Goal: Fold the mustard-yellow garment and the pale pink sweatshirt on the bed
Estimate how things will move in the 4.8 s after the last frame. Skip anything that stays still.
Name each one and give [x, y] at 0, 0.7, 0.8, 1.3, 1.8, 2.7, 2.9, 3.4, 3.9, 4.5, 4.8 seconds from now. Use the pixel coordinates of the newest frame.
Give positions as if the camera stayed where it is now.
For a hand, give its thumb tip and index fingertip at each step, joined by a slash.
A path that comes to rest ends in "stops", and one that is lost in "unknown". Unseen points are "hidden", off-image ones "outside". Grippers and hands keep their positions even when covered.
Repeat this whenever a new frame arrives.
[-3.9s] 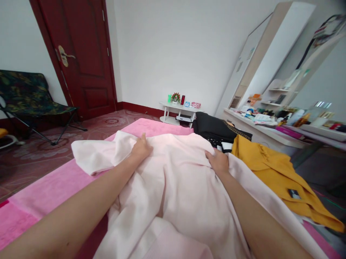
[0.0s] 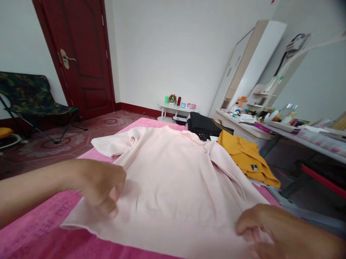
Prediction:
left hand: [124, 200]/[126, 192] [177, 155]/[176, 149] [177, 155]/[176, 149] [179, 157]/[178, 148] [179, 157]/[177, 149] [170, 142]/[169, 138] [164, 134]/[163, 137] [166, 136]/[163, 133] [182, 143]/[181, 139] [179, 150]/[175, 144] [178, 165]/[174, 153]
right hand: [242, 229]/[234, 225] [196, 141]/[200, 137] [194, 141]/[197, 139] unknown

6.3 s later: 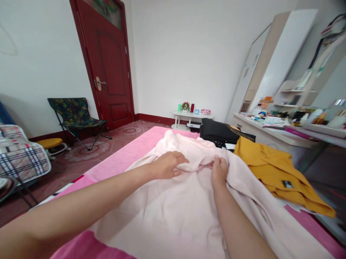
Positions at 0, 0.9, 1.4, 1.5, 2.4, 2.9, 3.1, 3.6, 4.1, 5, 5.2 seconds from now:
pale pink sweatshirt: [185, 187] [181, 186] [187, 187] [190, 188] [196, 181] [196, 177] [194, 176] [194, 175] [192, 171] stops
left hand: [182, 173]/[190, 163] [124, 183]/[122, 183] [161, 181]/[158, 184] [165, 191]/[163, 192] [181, 161]/[180, 154] stops
right hand: [217, 157]/[213, 157] [178, 158]/[176, 156] [205, 145]/[202, 140] [209, 147]/[205, 142] [192, 152]/[194, 153] [184, 138]/[183, 136] [175, 135]/[178, 137] [185, 132]/[186, 132] [187, 131]/[187, 131] [185, 138]/[187, 138] unknown

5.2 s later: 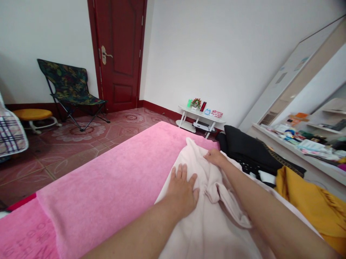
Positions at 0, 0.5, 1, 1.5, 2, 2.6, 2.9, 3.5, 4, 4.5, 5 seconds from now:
pale pink sweatshirt: [207, 199] [208, 200] [205, 197] [207, 204] [219, 245] outside outside outside outside outside outside

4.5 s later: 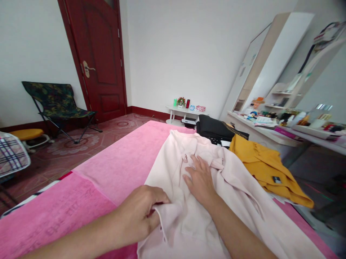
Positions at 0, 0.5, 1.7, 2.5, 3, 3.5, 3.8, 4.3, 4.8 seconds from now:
pale pink sweatshirt: [194, 189] [195, 185] [193, 179] [194, 177] [195, 180] [184, 179] [189, 181] stops
left hand: [156, 217]/[169, 217] [176, 176]/[180, 175] [177, 156]/[179, 150] [178, 160]/[178, 152] [178, 160]/[178, 152] [162, 142]/[167, 141] [166, 148]/[168, 144] [167, 152]/[170, 147] [167, 152]/[171, 148]
right hand: [187, 175]/[185, 169] [201, 165]/[199, 156] [185, 164]/[182, 160] [221, 137]/[223, 139] [252, 130]/[253, 133] [154, 206]/[147, 185] [178, 182]/[167, 177] [165, 205]/[147, 190] [172, 200]/[163, 198]

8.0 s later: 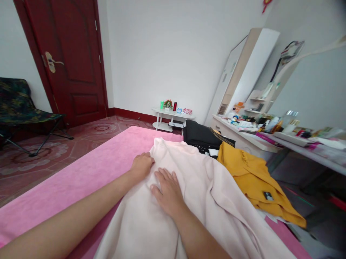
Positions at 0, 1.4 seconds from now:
pale pink sweatshirt: [181, 196] [184, 220]
left hand: [151, 162]/[154, 163] [156, 177]/[159, 169]
right hand: [153, 186]/[155, 173] [160, 208]/[157, 193]

